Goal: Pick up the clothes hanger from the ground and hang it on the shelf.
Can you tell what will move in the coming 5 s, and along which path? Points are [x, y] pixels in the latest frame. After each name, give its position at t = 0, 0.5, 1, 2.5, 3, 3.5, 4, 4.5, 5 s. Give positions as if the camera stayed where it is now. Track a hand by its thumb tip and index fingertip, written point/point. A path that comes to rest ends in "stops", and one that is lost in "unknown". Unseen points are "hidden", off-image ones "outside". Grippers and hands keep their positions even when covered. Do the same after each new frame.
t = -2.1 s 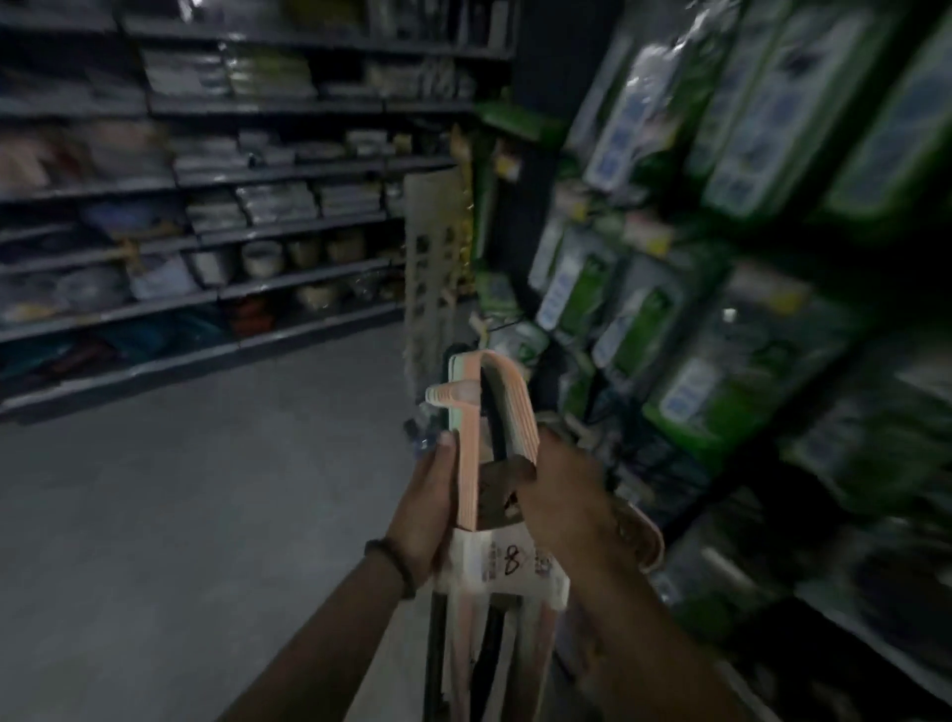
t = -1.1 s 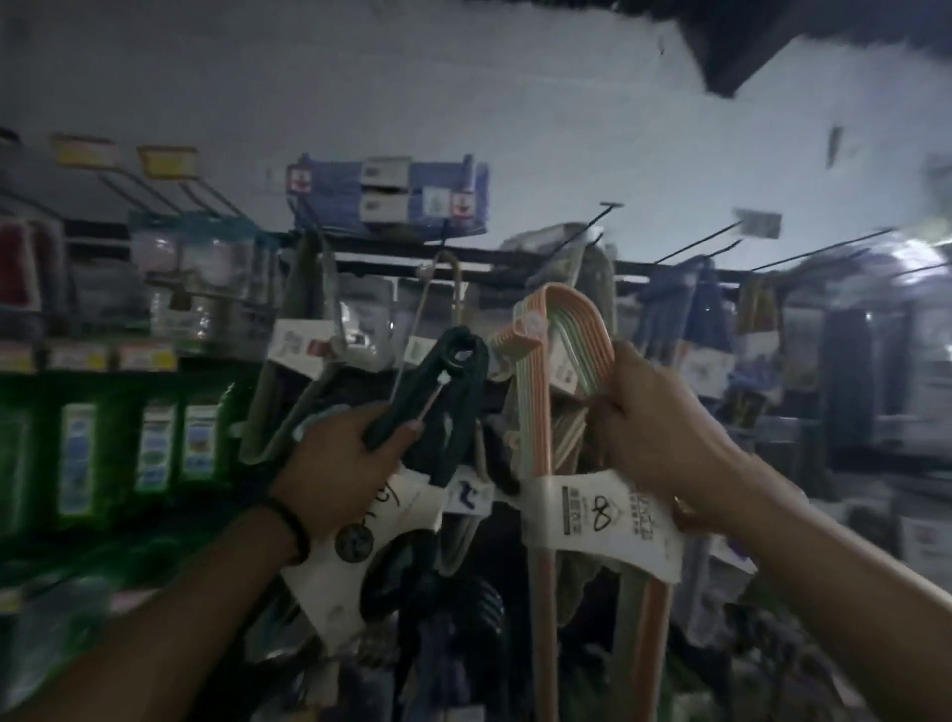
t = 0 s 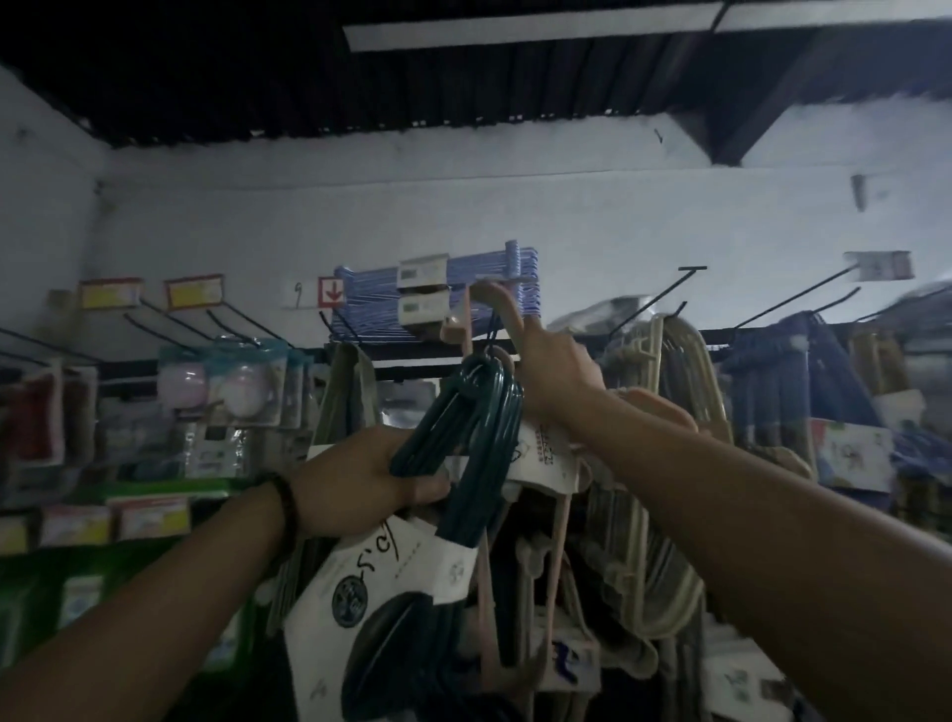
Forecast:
pink hanger bundle: [535, 462] [509, 450] [511, 468] hidden hidden hidden hidden [497, 474] [497, 474]
dark green hanger bundle: [394, 573] [407, 546] [424, 557] outside outside outside outside outside hidden
left hand: [443, 479]/[440, 487] [441, 465]/[447, 459] [435, 461]/[438, 471] outside outside outside [951, 433]/[929, 403] outside unknown
right hand: [513, 363]/[518, 320] [508, 363]/[516, 348] [508, 400]/[525, 403] outside outside outside [927, 388]/[920, 368] outside unknown

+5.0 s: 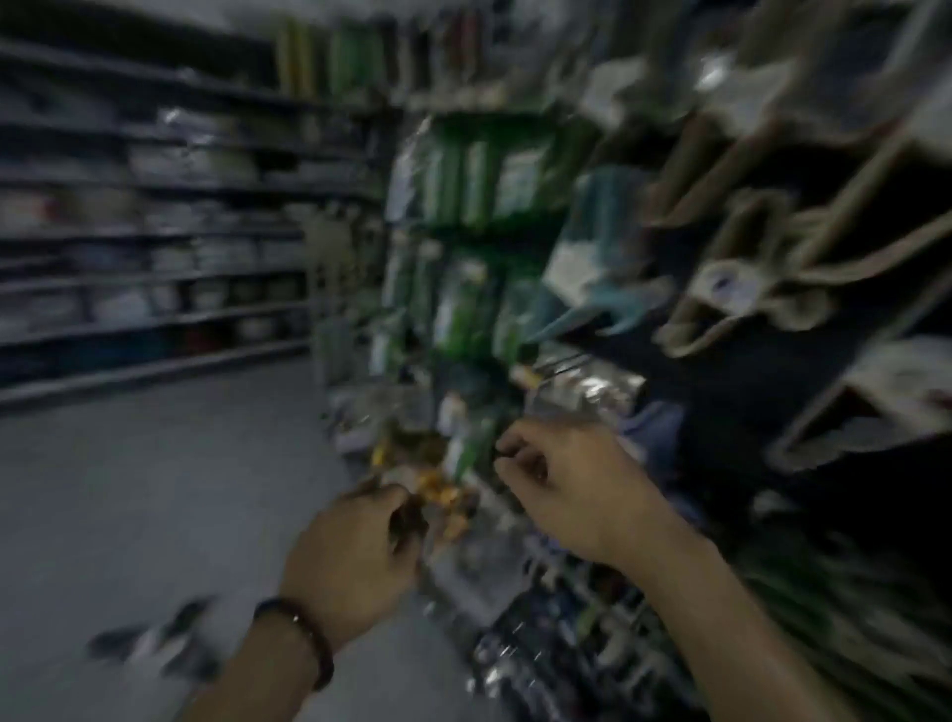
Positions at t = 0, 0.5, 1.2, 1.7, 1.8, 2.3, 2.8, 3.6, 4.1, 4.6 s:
dark green hanger bundle: [156, 648] [156, 648] [156, 648] [148, 647] [151, 651] [139, 612] [115, 479] [353, 374] outside hidden
left hand: [428, 523]/[402, 537] [159, 693]/[156, 708] [111, 676]/[113, 687] [171, 716]/[171, 700] outside/[168, 707] [143, 636]/[155, 644] [117, 485]/[118, 502] [350, 376]/[357, 359] outside unknown
right hand: [497, 458]/[506, 464] [241, 598]/[251, 604] [180, 602]/[186, 605] [188, 679]/[184, 670] [188, 690]/[190, 677] [180, 646]/[185, 630] [139, 508]/[143, 497] [373, 400]/[390, 418] outside unknown

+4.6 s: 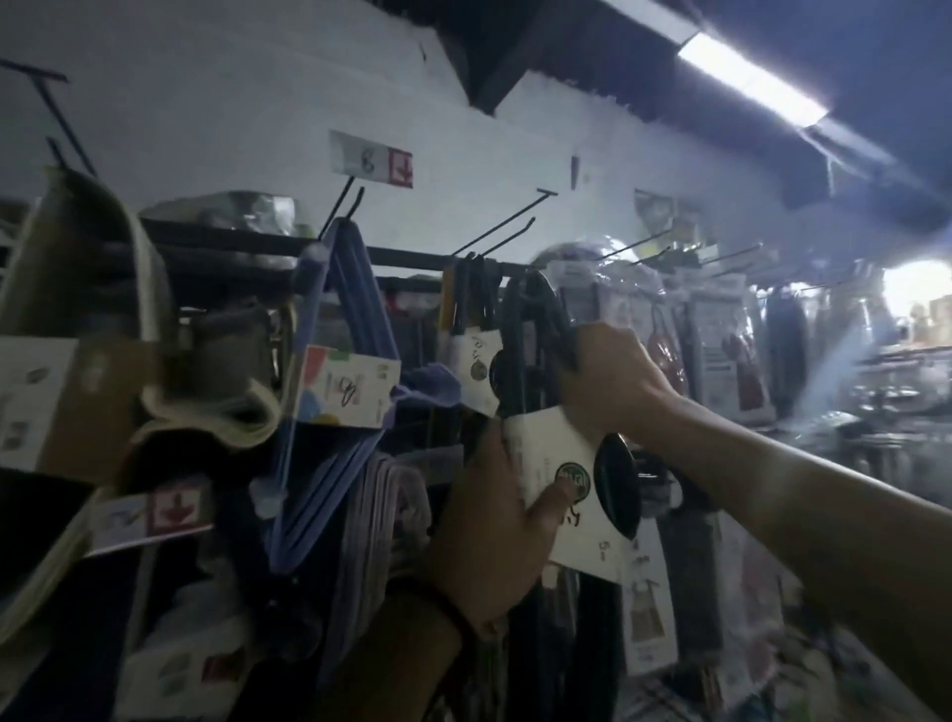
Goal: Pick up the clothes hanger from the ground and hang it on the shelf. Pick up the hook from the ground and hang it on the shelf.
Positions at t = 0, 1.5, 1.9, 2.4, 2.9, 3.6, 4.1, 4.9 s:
dark green hanger bundle: [565, 488] [492, 373] [554, 391] hidden hidden hidden hidden hidden
left hand: [570, 476]/[538, 422] [503, 364]/[490, 329] [506, 377]/[496, 384] unknown
right hand: [559, 353]/[569, 380] [502, 312]/[505, 320] [527, 326]/[528, 351] unknown

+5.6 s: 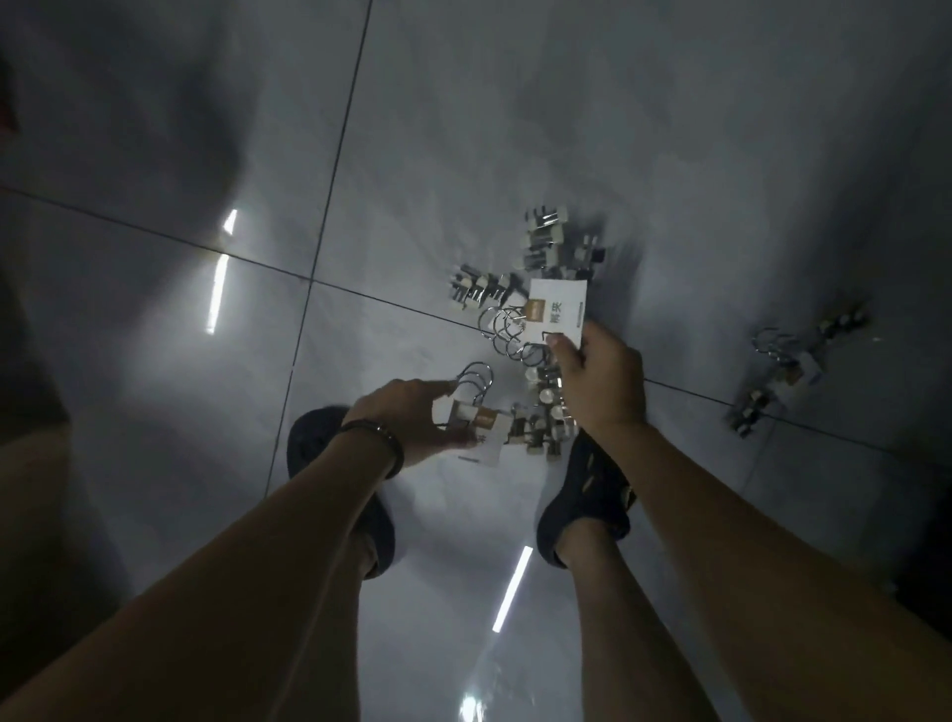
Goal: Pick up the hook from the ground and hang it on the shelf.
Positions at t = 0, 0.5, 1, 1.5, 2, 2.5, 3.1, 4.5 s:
metal clip hanger pack: [479, 432] [495, 434] [494, 410] [508, 427] [501, 415] [502, 411] [584, 382] hidden
metal clip hanger pack: [555, 313] [535, 321] [526, 301] [526, 296] [548, 296] [563, 333] [738, 362] hidden
left hand: [483, 434]/[454, 376] [487, 364]/[473, 364] [456, 341]/[467, 355] [479, 361]/[488, 380] [473, 408]/[437, 388] [493, 401]/[476, 401] [543, 359]/[578, 373] unknown
right hand: [559, 338]/[565, 336] [544, 348]/[549, 337] [536, 326]/[538, 311] [542, 313]/[543, 317] [552, 295]/[545, 314] [573, 350]/[566, 352] [766, 477]/[785, 415] unknown

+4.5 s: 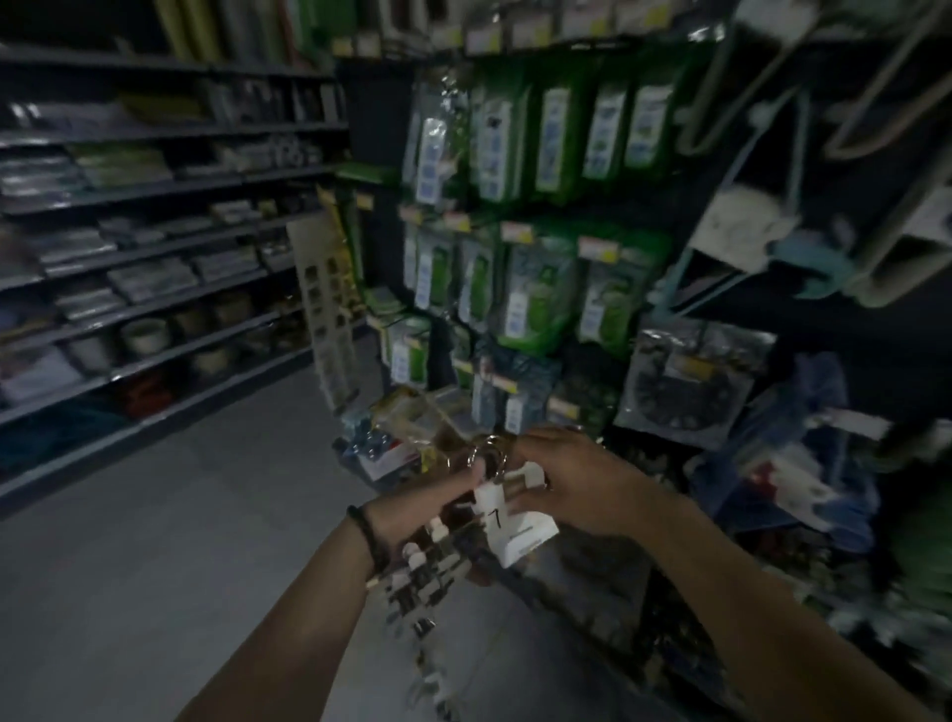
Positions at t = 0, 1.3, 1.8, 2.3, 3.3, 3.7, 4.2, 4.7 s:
metal clip hanger pack: [431, 558] [591, 376] [632, 345] [643, 329] [656, 342] [667, 358] [673, 371] [673, 402]
metal clip hanger pack: [516, 524] [708, 475] [703, 449] [701, 375] [691, 351] [700, 356] stops
left hand: [489, 461]/[502, 467] [579, 368]/[617, 378] [640, 331]/[658, 346] [659, 313]/[660, 334] [650, 322]/[674, 328] [658, 321]/[668, 345] [688, 351]/[686, 353] [691, 345]/[686, 357]
right hand: [506, 505]/[504, 471] [711, 447]/[723, 442] [704, 433]/[714, 431] [708, 385]/[703, 388] [707, 344]/[705, 354] [777, 336]/[776, 338] [693, 378]/[705, 359] [678, 414]/[682, 397]

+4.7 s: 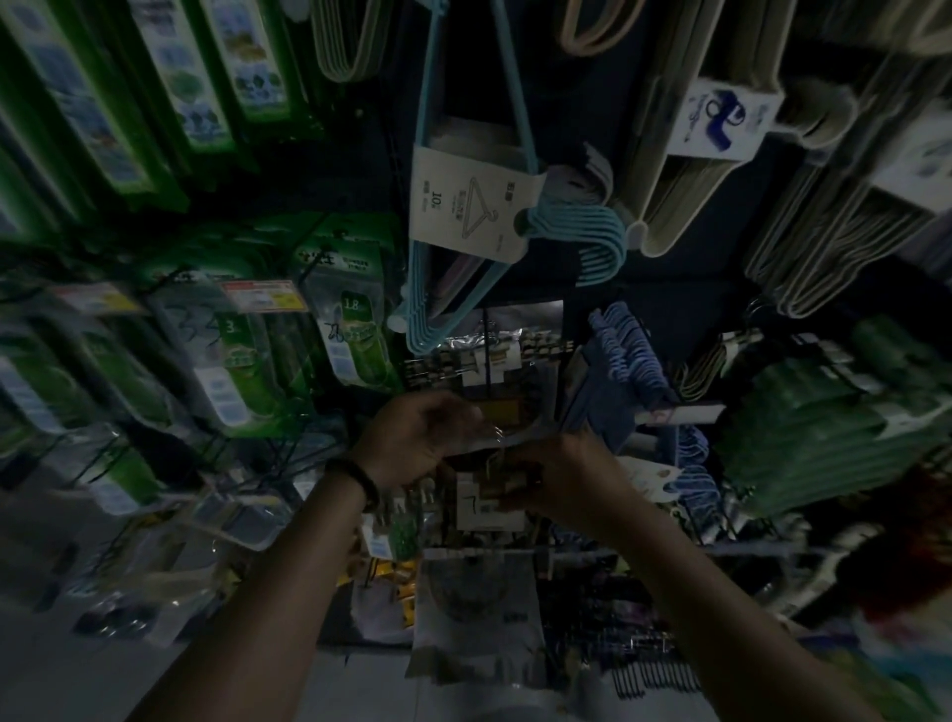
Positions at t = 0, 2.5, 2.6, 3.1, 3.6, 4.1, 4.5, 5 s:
right hand: [501, 502]/[497, 467] outside outside outside outside outside outside outside

